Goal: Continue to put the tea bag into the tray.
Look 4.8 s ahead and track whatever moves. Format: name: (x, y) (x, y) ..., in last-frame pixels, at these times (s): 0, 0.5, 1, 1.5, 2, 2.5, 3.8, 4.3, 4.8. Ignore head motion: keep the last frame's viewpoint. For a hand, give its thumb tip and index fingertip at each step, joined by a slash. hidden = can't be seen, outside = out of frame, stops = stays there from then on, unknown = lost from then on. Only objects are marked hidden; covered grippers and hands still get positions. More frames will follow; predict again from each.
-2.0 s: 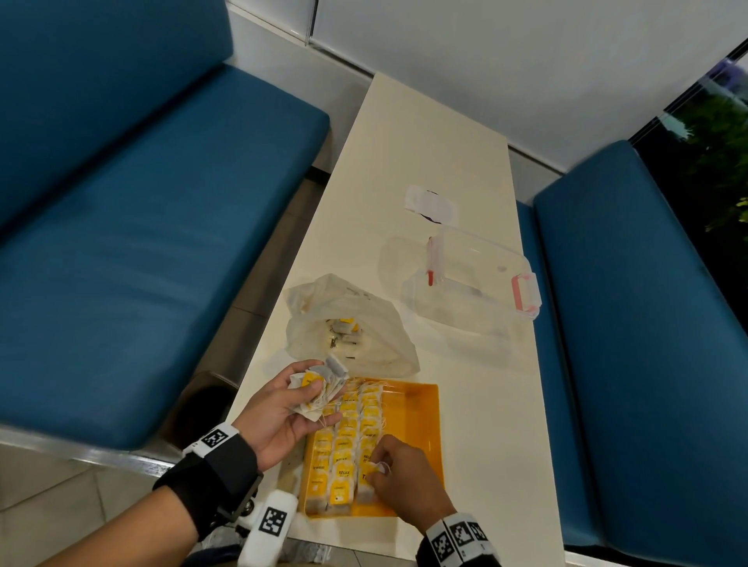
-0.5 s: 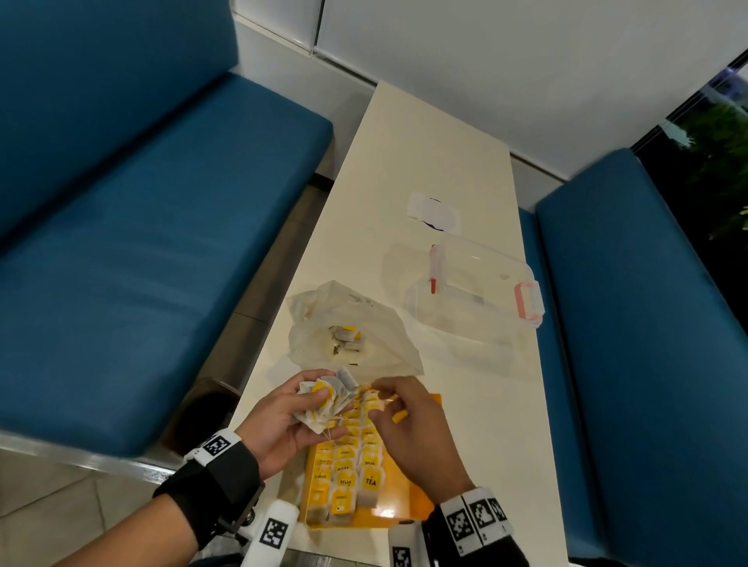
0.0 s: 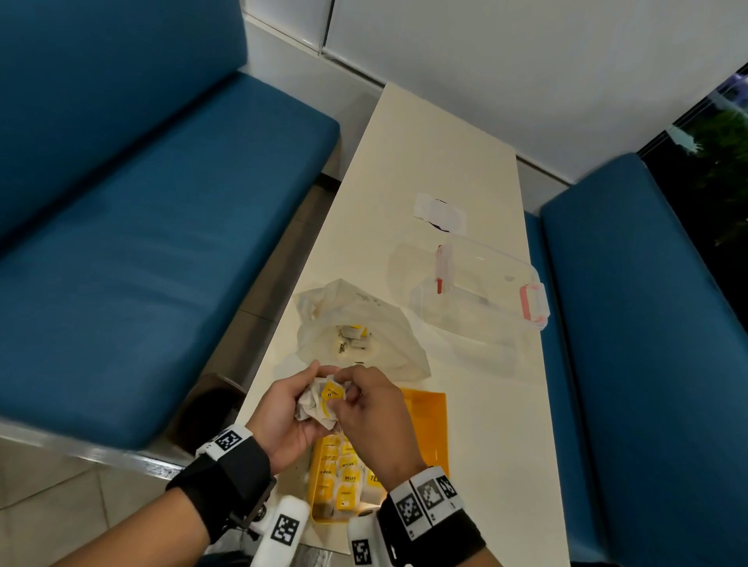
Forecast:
bunch of tea bags: (320, 400) (323, 393) (321, 398) (327, 405) (329, 406) (329, 402) (331, 391) stops
yellow-tagged tea bag: (333, 395) (342, 396) (394, 429) (379, 489) (371, 487) stops
left hand: (317, 362)/(341, 372) (321, 371)/(333, 367) (322, 380)/(332, 373) (328, 388)/(337, 381) (329, 389)/(337, 381) (328, 386)/(339, 378) (326, 373)/(345, 368) (332, 375)/(344, 367) (332, 377)/(345, 370)
right hand: (332, 401)/(331, 380) (352, 403)/(355, 401) (403, 425)/(408, 426) (387, 482)/(389, 482) (379, 486)/(380, 481) (368, 442)/(376, 440) (388, 383)/(384, 376) (365, 412)/(350, 409) (345, 408)/(347, 406)

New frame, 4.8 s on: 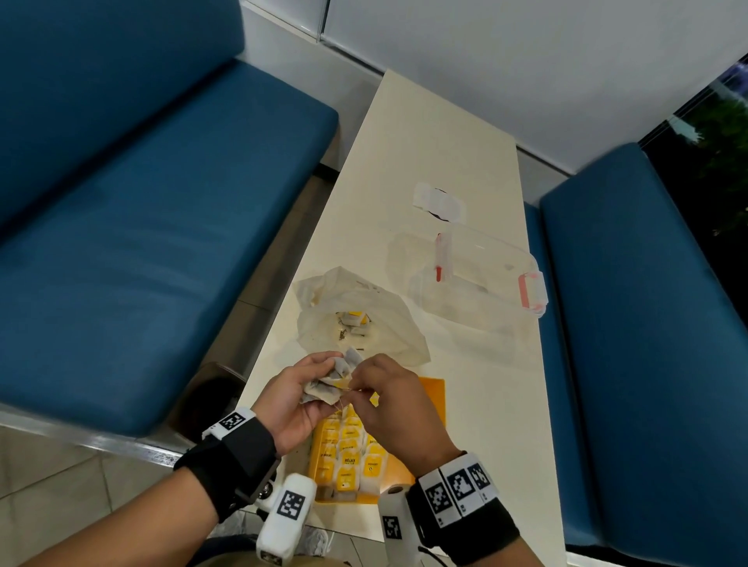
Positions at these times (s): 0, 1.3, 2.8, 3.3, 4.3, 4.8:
yellow-tagged tea bag: hidden hidden (376, 467) (387, 477) (371, 483) (371, 482)
right hand: (346, 392)/(347, 390) (335, 395)/(326, 387) (384, 457)/(380, 458) (397, 464)/(388, 470) (365, 490)/(372, 462) (336, 415)/(336, 391)

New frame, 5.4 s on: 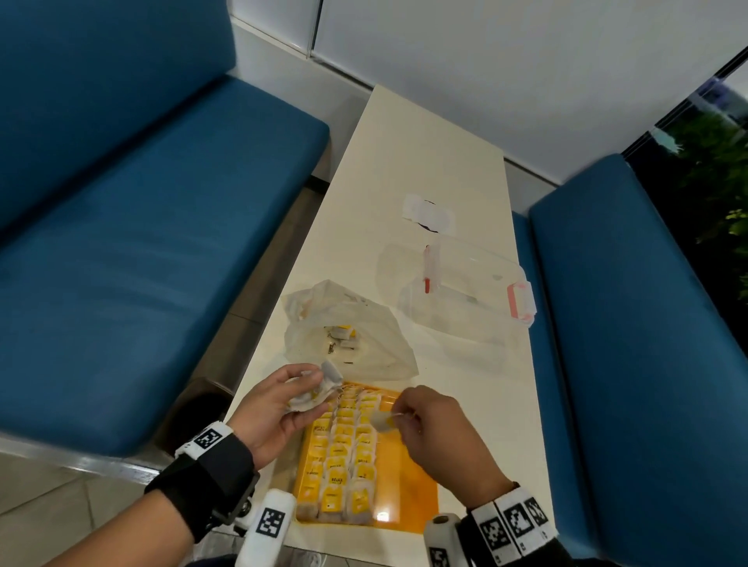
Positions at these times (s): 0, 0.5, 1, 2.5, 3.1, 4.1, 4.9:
bunch of tea bags: (316, 388) (321, 396) (319, 396) (331, 407) (330, 414) (326, 409) hidden
yellow-tagged tea bag: (383, 420) (395, 429) (386, 402) hidden hidden hidden hidden
yellow-tagged tea bag: hidden hidden hidden (359, 404) (359, 414) (403, 408) (388, 417)
left hand: (320, 375)/(321, 369) (329, 391)/(328, 382) (329, 391)/(328, 383) (348, 408)/(352, 390) (357, 404)/(354, 396) (339, 409)/(345, 395) (354, 445)/(367, 433)
right hand: (397, 419)/(391, 418) (408, 414)/(398, 415) (396, 396)/(397, 399) (373, 406)/(370, 391) (355, 423)/(359, 399) (407, 405)/(403, 401) (405, 414)/(390, 418)

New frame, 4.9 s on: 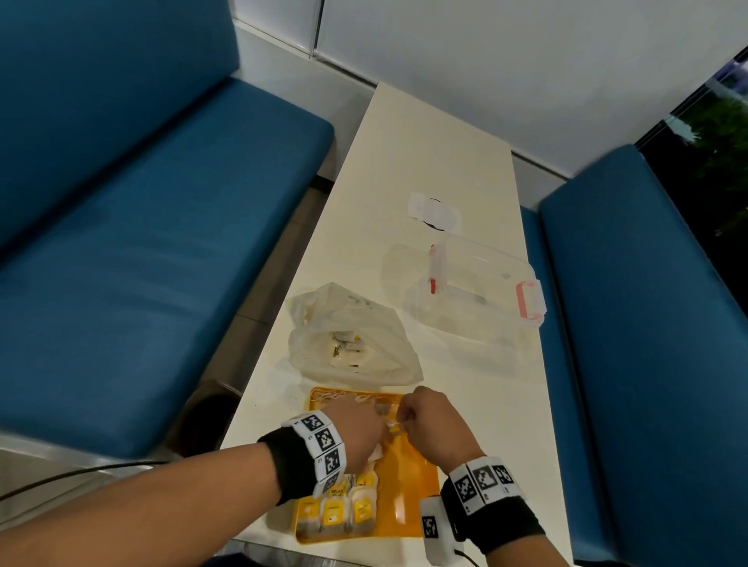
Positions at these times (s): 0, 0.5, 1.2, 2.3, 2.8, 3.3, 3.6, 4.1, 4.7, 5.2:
yellow-tagged tea bag: hidden hidden hidden hidden hidden hidden (328, 407) (353, 403) (374, 398) (407, 434)
left hand: (360, 450)/(373, 437) (379, 428)/(382, 428) (341, 402)/(347, 401) (330, 388)/(330, 380) (322, 417)/(318, 384) (315, 388)/(312, 387) (334, 371)/(337, 380) (351, 366)/(352, 373) (368, 408)/(369, 408) (329, 431)/(312, 402)
right hand: (411, 418)/(396, 422) (396, 406)/(394, 404) (399, 399)/(395, 401) (413, 426)/(409, 421) (393, 412)/(397, 411) (397, 417)/(397, 414) (337, 409)/(342, 394) (347, 414)/(354, 397) (371, 404)/(375, 404) (418, 434)/(415, 434)

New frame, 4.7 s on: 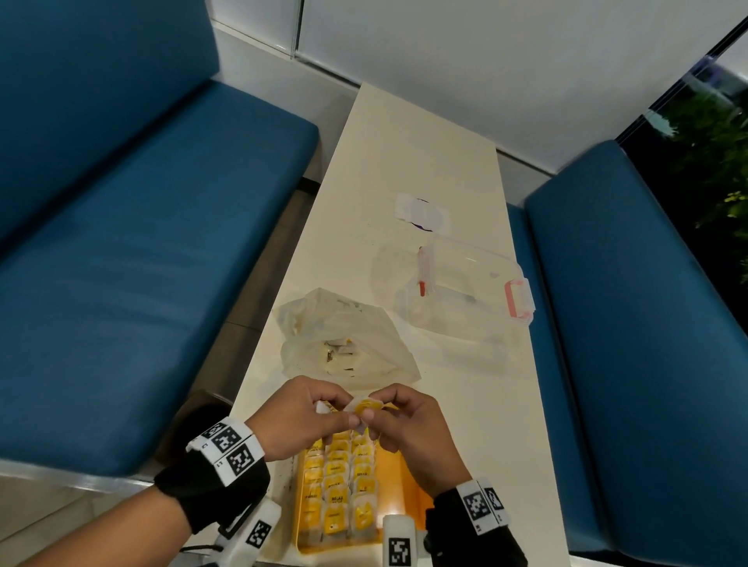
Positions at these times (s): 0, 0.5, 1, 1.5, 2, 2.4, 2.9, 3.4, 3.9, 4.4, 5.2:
bunch of tea bags: hidden hidden hidden hidden hidden (286, 427) (321, 419) (300, 420) hidden hidden hidden
yellow-tagged tea bag: (366, 407) (401, 440) (381, 438) (379, 428) (374, 428) hidden hidden hidden (376, 428) hidden hidden
yellow-tagged tea bag: hidden hidden hidden hidden hidden hidden hidden (347, 411) (359, 389) (382, 408) (377, 438)
left hand: (360, 418)/(361, 417) (322, 442)/(304, 413) (309, 448)/(299, 414) (311, 449)/(299, 416) (313, 449)/(300, 415) (307, 372)/(319, 403) (333, 370)/(357, 404) (328, 409)/(342, 385) (359, 409)/(362, 394) (381, 424)/(378, 418) (312, 439)/(298, 416)
right hand: (363, 414)/(368, 412) (412, 440)/(409, 440) (395, 437)/(383, 429) (381, 431)/(380, 438) (380, 424)/(378, 439) (362, 413)/(359, 397) (314, 446)/(313, 389) (359, 407)/(360, 410) (370, 393)/(375, 395) (389, 406)/(393, 408) (389, 435)/(386, 431)

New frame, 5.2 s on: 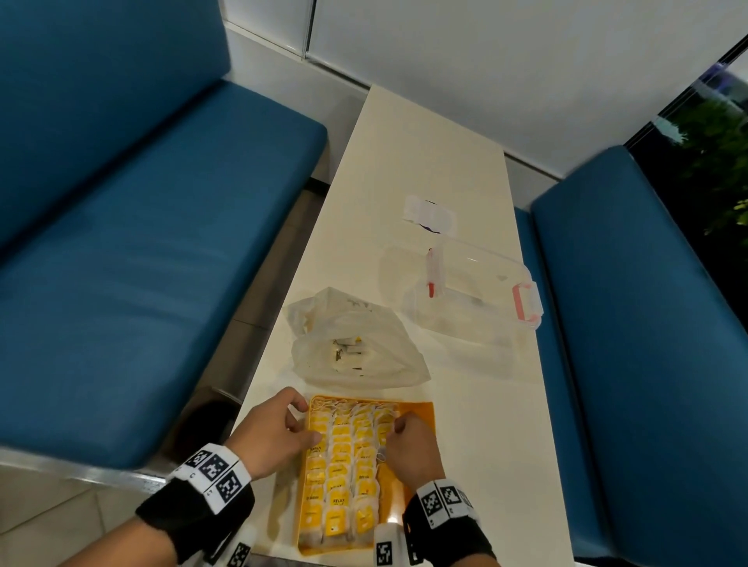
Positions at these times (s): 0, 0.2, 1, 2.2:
yellow-tagged tea bag: hidden hidden (316, 416) (394, 459)
left hand: (321, 437)/(308, 413) (323, 436)/(308, 414) (330, 382)/(343, 368) (323, 443)/(313, 409)
right hand: (396, 435)/(393, 430) (393, 431)/(386, 431) (318, 410)/(327, 419) (408, 457)/(394, 450)

